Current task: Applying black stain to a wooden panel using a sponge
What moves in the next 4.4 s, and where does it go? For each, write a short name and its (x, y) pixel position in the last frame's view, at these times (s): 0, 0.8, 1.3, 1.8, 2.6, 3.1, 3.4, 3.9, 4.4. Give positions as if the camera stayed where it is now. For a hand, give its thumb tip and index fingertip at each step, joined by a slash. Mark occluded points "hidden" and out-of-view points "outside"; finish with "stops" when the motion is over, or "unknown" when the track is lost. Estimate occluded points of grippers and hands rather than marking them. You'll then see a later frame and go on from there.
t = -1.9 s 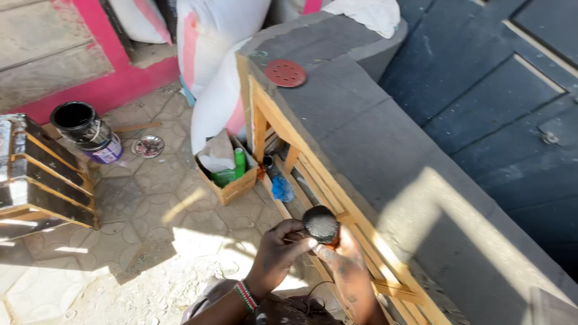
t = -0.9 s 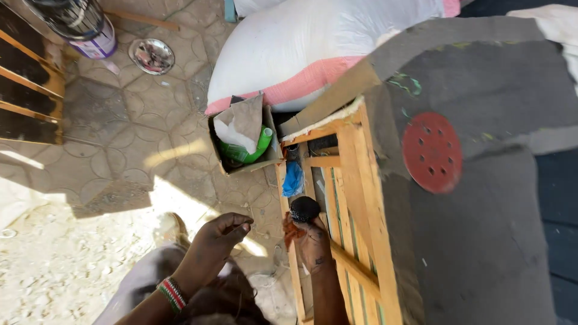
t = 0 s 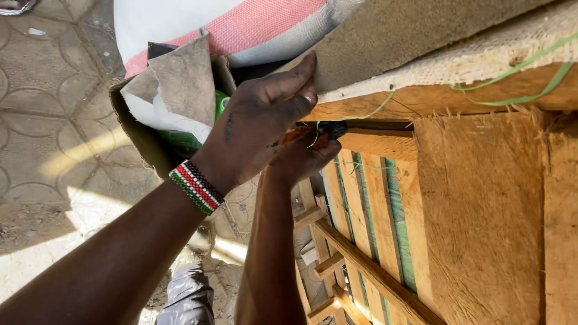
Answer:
black-stained sponge pad wrapped in orange cloth: (323, 132) (336, 161) (343, 145) (322, 172) (291, 180) (275, 184) (282, 154) (253, 165) (132, 175)
left hand: (314, 94)/(321, 55) (278, 142)/(290, 118) (290, 90)/(323, 105) (260, 115)/(296, 116) (288, 97)/(289, 96) (180, 144)/(220, 148) (200, 182)/(226, 180) (120, 186)/(149, 184) (5, 214)/(17, 196)
right hand: (324, 137)/(321, 135) (318, 164)/(342, 147) (329, 142)/(348, 133) (319, 174)/(320, 184) (274, 132)/(263, 132) (273, 167)/(265, 180) (278, 164)/(279, 145) (257, 152)/(240, 155) (143, 167)/(122, 177)

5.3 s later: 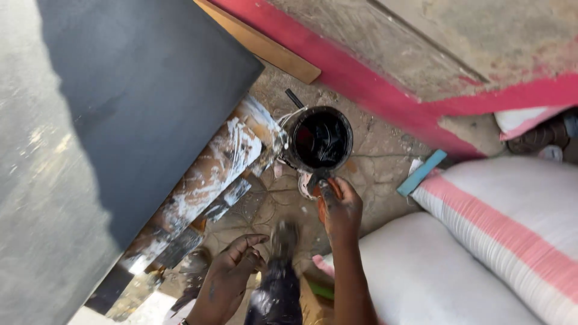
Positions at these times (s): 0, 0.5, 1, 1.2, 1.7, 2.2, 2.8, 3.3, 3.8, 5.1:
black-stained sponge pad wrapped in orange cloth: (322, 187) (314, 135) (314, 138) (319, 146) (316, 160) (313, 137) (316, 145) (332, 157) (320, 165) (331, 162)
left hand: (255, 250)/(267, 237) (306, 189)/(305, 177) (306, 183)/(306, 174) (308, 173)/(299, 167) (292, 171)/(298, 167) (291, 178)/(297, 172) (292, 177)/(300, 170) (290, 187)/(293, 178) (292, 193)/(293, 180) (289, 182)/(290, 169)
right hand: (324, 183)/(326, 174) (317, 139)/(313, 138) (318, 143)/(313, 143) (324, 134)/(319, 140) (316, 147)/(313, 149) (314, 139)/(316, 128) (320, 146)/(316, 139) (332, 148)/(332, 152) (327, 158)/(319, 154) (335, 157)/(334, 163)

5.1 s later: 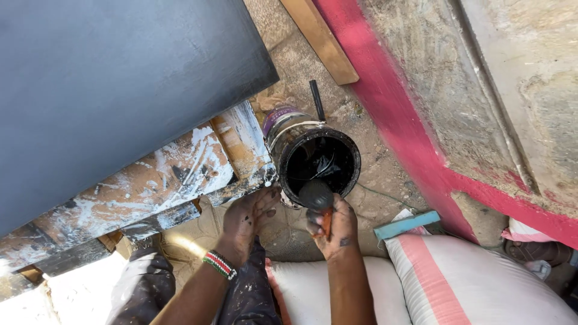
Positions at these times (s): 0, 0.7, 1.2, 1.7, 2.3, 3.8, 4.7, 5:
black-stained sponge pad wrapped in orange cloth: (317, 199) (344, 194) (334, 148) (334, 109) outside outside (323, 174) outside
black wooden panel with two round hinge holes: (99, 72) (99, 72) outside outside outside outside outside outside
left hand: (260, 200)/(270, 182) (258, 215)/(269, 188) outside outside outside outside outside outside
right hand: (325, 194)/(320, 201) (365, 188)/(349, 175) (358, 137)/(352, 148) (357, 98)/(342, 79) (295, 0)/outside outside (319, 206)/(313, 192) outside

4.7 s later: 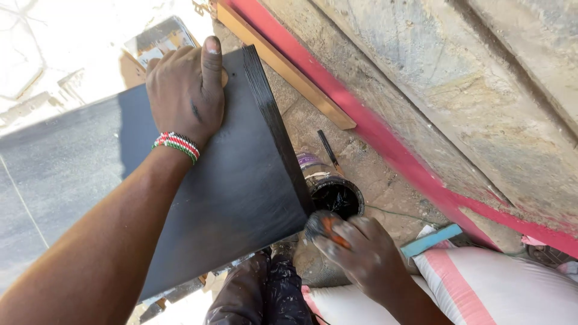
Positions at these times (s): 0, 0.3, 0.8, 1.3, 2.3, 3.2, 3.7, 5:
black-stained sponge pad wrapped in orange cloth: (323, 227) (280, 128) (263, 4) (299, 51) (338, 197) (255, 78) (289, 160) (275, 262)
black wooden panel with two round hinge holes: (140, 190) (132, 186) (111, 169) (132, 175) (166, 179) (167, 176) (167, 174) (145, 186)
left hand: (209, 42)/(215, 92) (208, 42)/(212, 87) (195, 44)/(218, 64) (200, 48)/(203, 68) (207, 43)/(206, 75) (219, 44)/(213, 66) (217, 44)/(211, 80) (225, 78)/(177, 83)
right hand: (324, 247)/(319, 240) (287, 137)/(284, 138) outside (298, 37)/(293, 28) (347, 192)/(324, 188) (258, 51)/(242, 59) (292, 133)/(264, 146) (294, 257)/(278, 228)

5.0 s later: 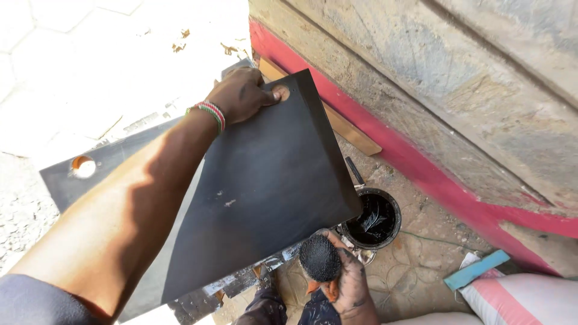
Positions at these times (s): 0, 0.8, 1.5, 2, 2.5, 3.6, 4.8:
black-stained sponge pad wrapped in orange cloth: (321, 261) (391, 274) (334, 253) (384, 232) (395, 237) (350, 245) (354, 287)
black wooden panel with two round hinge holes: (208, 190) (210, 141) (179, 200) (243, 195) (274, 177) stops
left hand: (283, 92)/(249, 97) (86, 166)/(80, 174) (136, 317)/(151, 317) (281, 306)/(297, 281) (359, 248)/(371, 243) (324, 148)/(300, 115) (323, 150)/(303, 117)
right hand: (339, 251)/(320, 231) (418, 270)/(392, 242) (348, 237)/(328, 227) (401, 222)/(377, 223) (410, 238)/(399, 220) (354, 252)/(353, 252) (357, 288)/(355, 291)

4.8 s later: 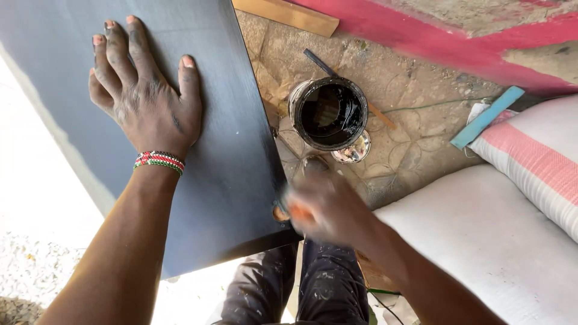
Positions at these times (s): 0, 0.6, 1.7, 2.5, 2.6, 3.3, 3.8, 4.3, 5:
black-stained sponge pad wrapped in orange cloth: (294, 206) (294, 191) outside (275, 116) (280, 149) (268, 99) outside (262, 142) (289, 129)
left hand: (187, 59)/(130, 21) outside/(115, 11) (187, 47)/outside (183, 41)/outside (182, 41)/outside (181, 37)/outside (176, 36)/outside (176, 38)/outside (174, 33)/outside
right hand: (299, 205)/(294, 210) (308, 192)/(303, 192) outside (280, 113)/(280, 118) (286, 151)/(283, 151) (284, 98)/(280, 98) outside (268, 137)/(270, 141) (296, 120)/(281, 114)

